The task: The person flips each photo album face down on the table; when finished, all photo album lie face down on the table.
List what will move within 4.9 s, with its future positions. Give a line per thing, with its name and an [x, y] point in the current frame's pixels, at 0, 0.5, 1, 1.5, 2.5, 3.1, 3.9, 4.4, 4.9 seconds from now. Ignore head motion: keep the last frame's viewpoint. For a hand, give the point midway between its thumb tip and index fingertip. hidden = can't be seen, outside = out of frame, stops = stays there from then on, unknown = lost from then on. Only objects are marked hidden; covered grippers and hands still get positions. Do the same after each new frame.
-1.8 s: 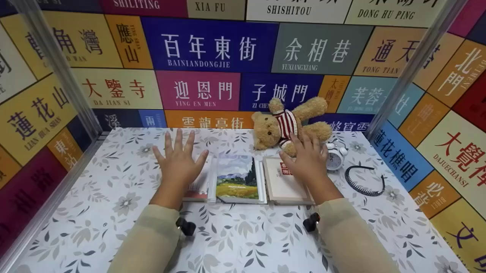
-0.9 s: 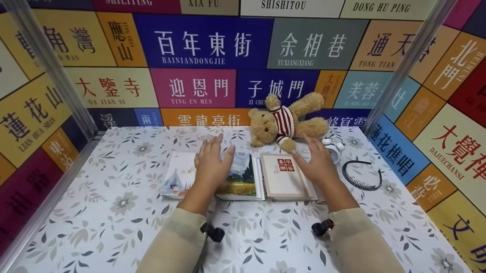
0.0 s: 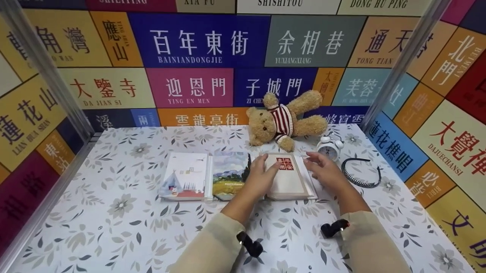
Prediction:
beige photo album with red characters: [289, 176] [288, 176] [286, 173] [282, 169] [289, 165] [291, 167] [291, 174] stops
left hand: [276, 154] [278, 163] [276, 162] [276, 157] [286, 154] [292, 167] [291, 168] [288, 162] [247, 144]
right hand: [309, 153] [305, 162] [294, 166] [287, 160] [302, 145] [306, 147] [310, 161] [307, 157] [278, 150]

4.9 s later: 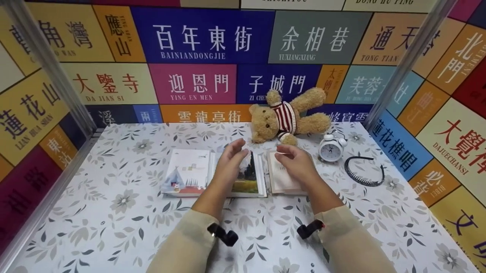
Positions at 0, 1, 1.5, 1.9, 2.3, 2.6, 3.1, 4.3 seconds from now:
photo album with landscape painting cover: [243, 175] [239, 173] [238, 171] [239, 168] [239, 167] [240, 166] [236, 162] [248, 166]
left hand: [250, 141] [225, 150] [225, 150] [228, 149] [229, 151] [231, 148] [235, 145] [244, 158]
right hand: [281, 147] [254, 148] [251, 152] [251, 151] [247, 151] [244, 148] [245, 140] [259, 142]

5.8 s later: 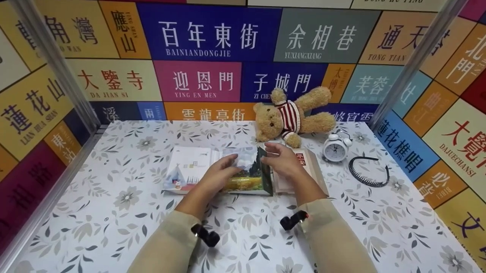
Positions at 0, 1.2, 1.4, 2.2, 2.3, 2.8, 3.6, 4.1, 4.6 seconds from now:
white photo album with cartoon cover: [189, 170] [189, 170] [189, 170] [188, 168] [187, 166] [191, 162] [191, 160] [196, 161] [199, 160]
left hand: [244, 157] [185, 135] [177, 138] [178, 149] [177, 147] [180, 137] [194, 136] [198, 141] [195, 148]
right hand: [267, 148] [214, 151] [210, 150] [204, 156] [204, 156] [203, 152] [204, 142] [209, 140] [216, 141]

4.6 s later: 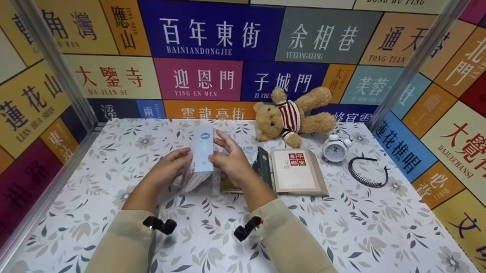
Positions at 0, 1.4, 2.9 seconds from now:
white photo album with cartoon cover: [200, 159] [191, 169] [202, 172]
left hand: [196, 147] [178, 142] [215, 123]
right hand: [217, 140] [219, 144] [273, 127]

